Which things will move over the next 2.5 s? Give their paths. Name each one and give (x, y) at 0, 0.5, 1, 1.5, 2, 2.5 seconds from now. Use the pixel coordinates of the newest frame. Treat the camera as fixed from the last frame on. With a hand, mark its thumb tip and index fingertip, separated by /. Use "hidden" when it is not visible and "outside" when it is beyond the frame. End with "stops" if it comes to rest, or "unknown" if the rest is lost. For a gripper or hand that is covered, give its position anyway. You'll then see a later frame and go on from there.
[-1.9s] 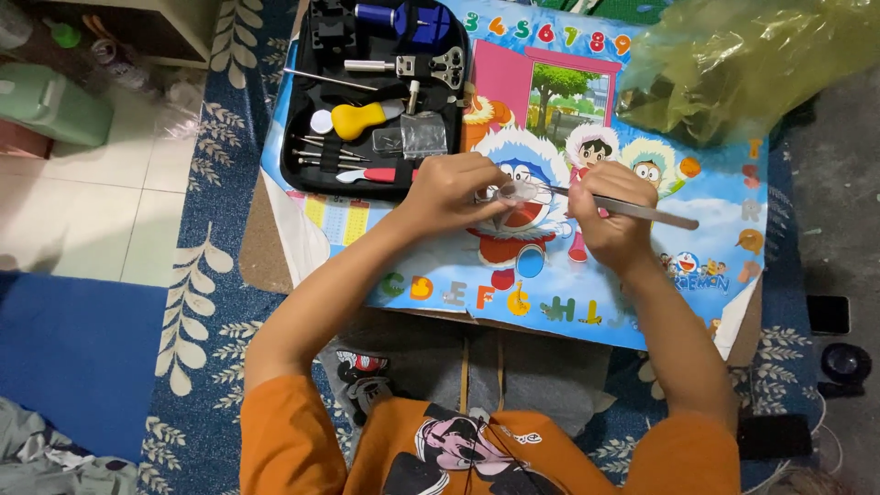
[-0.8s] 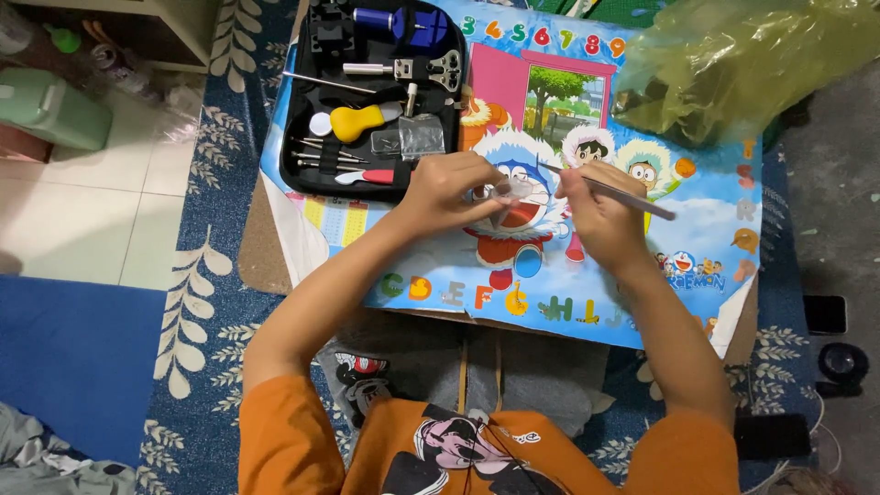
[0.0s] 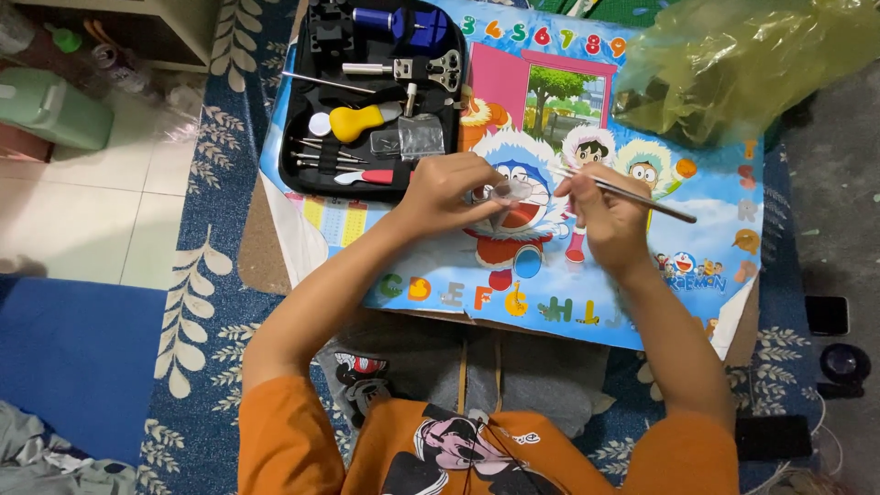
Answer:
metal tweezers: (623, 194) (572, 180) (583, 165) (584, 183) (587, 185) (575, 188)
right hand: (576, 173)/(555, 197) (541, 177)/(551, 196) (554, 163)/(555, 199) (547, 176)/(540, 215) (554, 185)/(544, 221) (539, 187)/(539, 220)

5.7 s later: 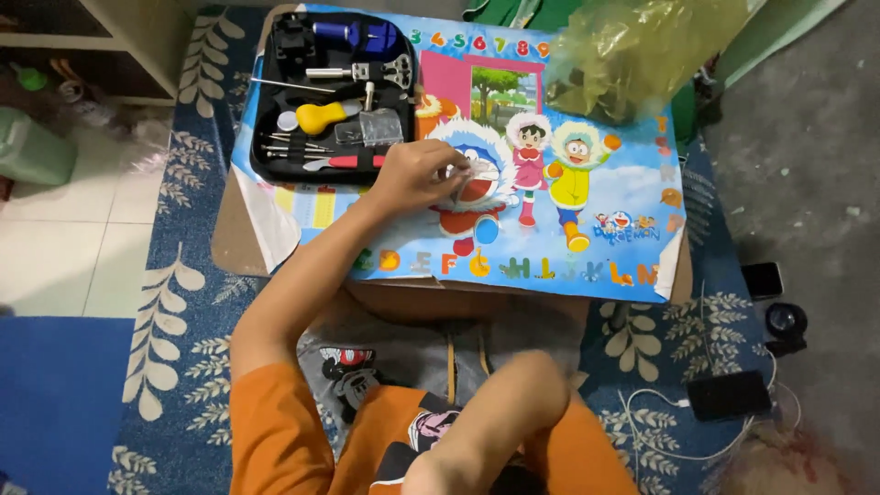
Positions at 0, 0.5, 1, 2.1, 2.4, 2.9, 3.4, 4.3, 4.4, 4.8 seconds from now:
metal tweezers: hidden hidden hidden (510, 139) (515, 149) (517, 148) (515, 149) (510, 148) (516, 141) (553, 125)
small clear plastic parts bag: (465, 173) (458, 169) (454, 176) (448, 144) (424, 121) (433, 131) (437, 136) (436, 139) (437, 140) (454, 161)
left hand: (465, 171)/(463, 166) (459, 173)/(456, 165) (459, 175)/(453, 171) (449, 146)/(445, 142) (422, 123)/(420, 119) (434, 135)/(431, 127) (438, 138)/(435, 134) (439, 139)/(435, 134) (440, 141)/(436, 137) (454, 161)/(450, 156)

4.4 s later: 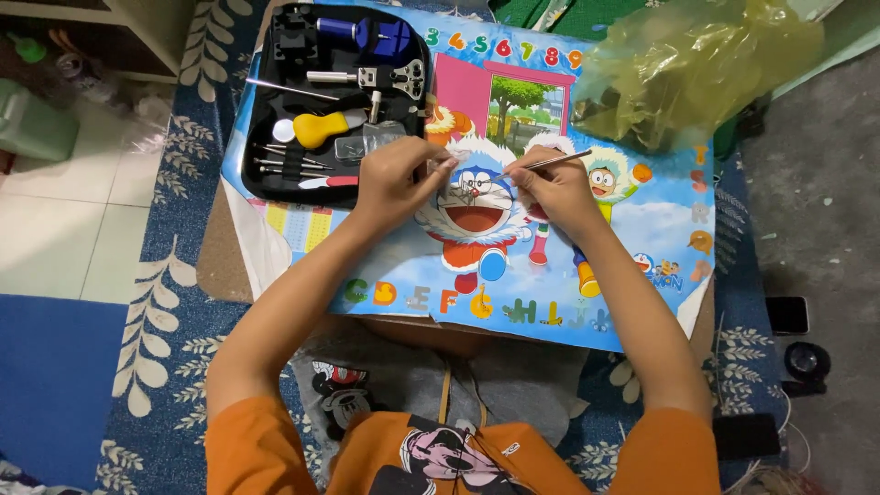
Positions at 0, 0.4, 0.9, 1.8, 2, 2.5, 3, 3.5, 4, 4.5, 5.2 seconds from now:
metal tweezers: (536, 165) (580, 151) (546, 174) (533, 178) (534, 177) (533, 179) (533, 178) (561, 171) (569, 167) (516, 188) (502, 196)
small clear plastic parts bag: (448, 159) (465, 184) (463, 197) (464, 187) stops
left hand: (452, 161)/(448, 156) (465, 185)/(461, 178) (473, 198)/(470, 186) (467, 192)/(467, 176) stops
right hand: (509, 168)/(504, 175) (560, 146)/(545, 151) (522, 175)/(510, 178) (505, 188)/(502, 184) (506, 186)/(504, 182) (505, 187)/(502, 185) (503, 184)/(504, 186) (536, 167)/(523, 169) (541, 159)/(529, 163) (492, 182)/(503, 195) (483, 192)/(490, 199)

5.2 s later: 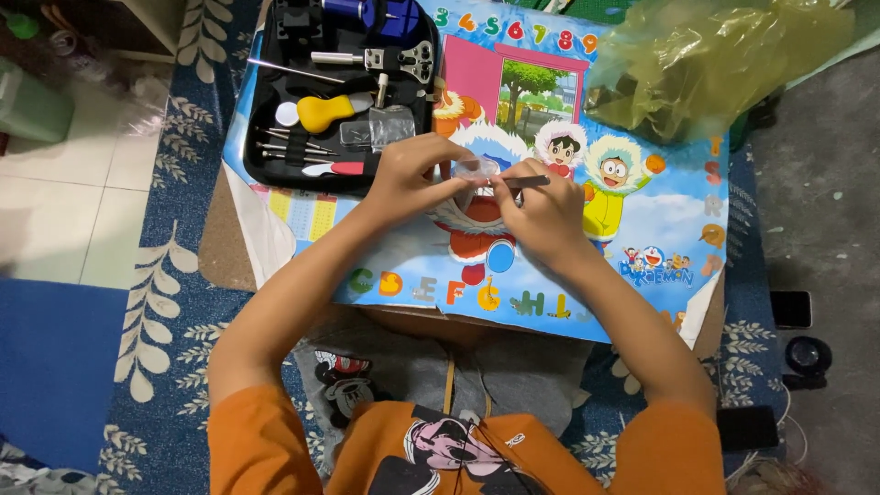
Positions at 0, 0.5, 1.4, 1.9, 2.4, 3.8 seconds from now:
metal tweezers: (513, 183) (517, 179) (544, 210) (549, 194) (558, 182) (527, 180)
right hand: (493, 178)/(501, 185) (496, 175)/(503, 186) (509, 194)/(515, 185) (521, 179)/(519, 175) (524, 172)/(528, 185) (505, 172)/(506, 186)

